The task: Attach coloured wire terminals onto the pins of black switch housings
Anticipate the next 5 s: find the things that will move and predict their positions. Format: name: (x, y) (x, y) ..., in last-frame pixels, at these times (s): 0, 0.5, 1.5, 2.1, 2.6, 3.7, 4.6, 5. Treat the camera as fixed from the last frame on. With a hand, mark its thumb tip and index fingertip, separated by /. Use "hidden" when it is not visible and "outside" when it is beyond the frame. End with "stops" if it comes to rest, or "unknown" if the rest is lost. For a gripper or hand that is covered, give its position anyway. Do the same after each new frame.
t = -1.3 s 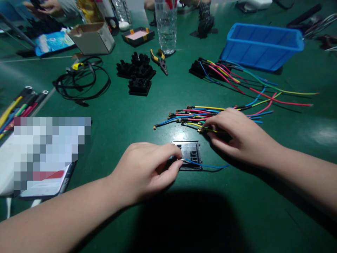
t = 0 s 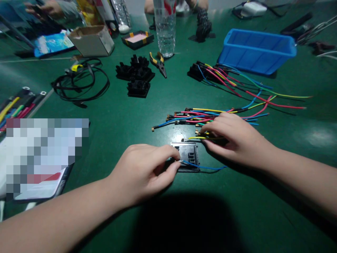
right hand: (206, 141)/(201, 136) (204, 141)/(201, 136) (205, 141)/(200, 138) (206, 139)/(203, 138) (208, 143)/(201, 139) (206, 146)/(206, 147) (216, 133)/(208, 129) (210, 143)/(207, 142)

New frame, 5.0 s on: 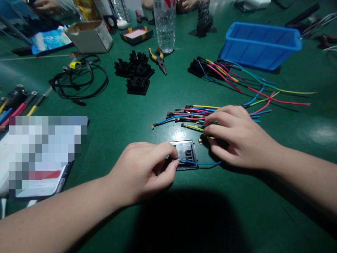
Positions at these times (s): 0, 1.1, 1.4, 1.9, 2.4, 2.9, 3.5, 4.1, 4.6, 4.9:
yellow wire: (213, 138) (210, 143) (209, 142) (209, 142) (208, 144) (201, 144) (201, 146) (202, 145) (203, 147) (204, 150)
left hand: (175, 162)/(174, 162) (175, 161)/(174, 162) (175, 161)/(174, 163) (174, 161)/(173, 163) (172, 161)/(172, 162) (170, 160)/(170, 161) (170, 161)/(172, 163) (172, 159)/(178, 156) (175, 160)/(183, 164) (174, 164)/(189, 163)
right hand: (211, 141)/(207, 139) (208, 145)/(206, 146) (207, 145)/(206, 146) (208, 145)/(204, 146) (208, 147)/(203, 148) (207, 147)/(202, 147) (208, 149)/(204, 150) (211, 150)/(203, 150) (211, 152)/(203, 152) (213, 156)/(206, 155)

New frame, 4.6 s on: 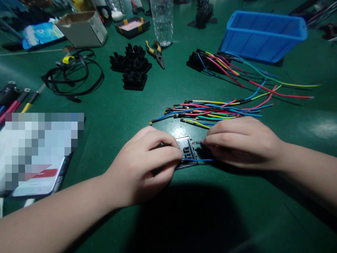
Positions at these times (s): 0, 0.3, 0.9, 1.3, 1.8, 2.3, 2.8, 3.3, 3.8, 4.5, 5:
yellow wire: (202, 143) (203, 146) (204, 149) (204, 152) (203, 148) (201, 151) (200, 151) (199, 152) (199, 152) (203, 147) (202, 144)
right hand: (211, 148)/(203, 148) (212, 152)/(206, 151) (213, 154)/(205, 153) (214, 156)/(206, 158) (214, 154)/(203, 154) (214, 155)/(203, 154) (214, 157)/(200, 154) (212, 154)/(200, 152) (213, 154)/(199, 153) (216, 148)/(203, 145) (212, 146)/(203, 143)

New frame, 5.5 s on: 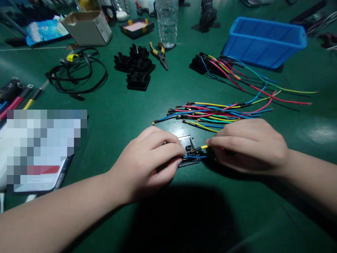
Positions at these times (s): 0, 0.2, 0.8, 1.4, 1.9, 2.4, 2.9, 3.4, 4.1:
right hand: (213, 151)/(206, 146) (214, 149)/(208, 146) (212, 153)/(205, 149) (213, 153)/(207, 151) (213, 153)/(206, 150) (213, 152)/(207, 151) (213, 152)/(208, 152) (213, 152)/(209, 153) (213, 153)/(204, 153)

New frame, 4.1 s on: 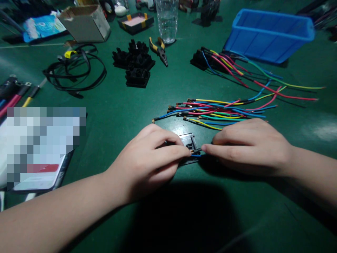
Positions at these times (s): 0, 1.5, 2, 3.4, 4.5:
right hand: (215, 151)/(206, 152) (216, 152)/(205, 151) (215, 153)/(205, 152) (217, 152)/(204, 153) (216, 154)/(199, 151)

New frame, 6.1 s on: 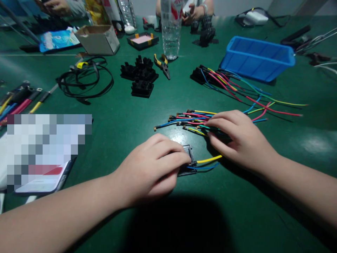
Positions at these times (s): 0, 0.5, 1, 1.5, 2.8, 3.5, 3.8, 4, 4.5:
yellow-green striped wire: (200, 132) (198, 135) (199, 139) (199, 140) (200, 142) (201, 142) (201, 142) stops
long blue wire: (183, 120) (190, 129) (188, 134) (189, 134) (192, 136) (192, 136) (186, 131) stops
right hand: (210, 135)/(205, 128) (213, 134)/(208, 133) (213, 139)/(208, 138) (209, 137)/(207, 136) (209, 138)/(206, 137) (208, 142)/(206, 145) (209, 142)/(205, 143) (207, 147)/(202, 147) (206, 148)/(203, 150)

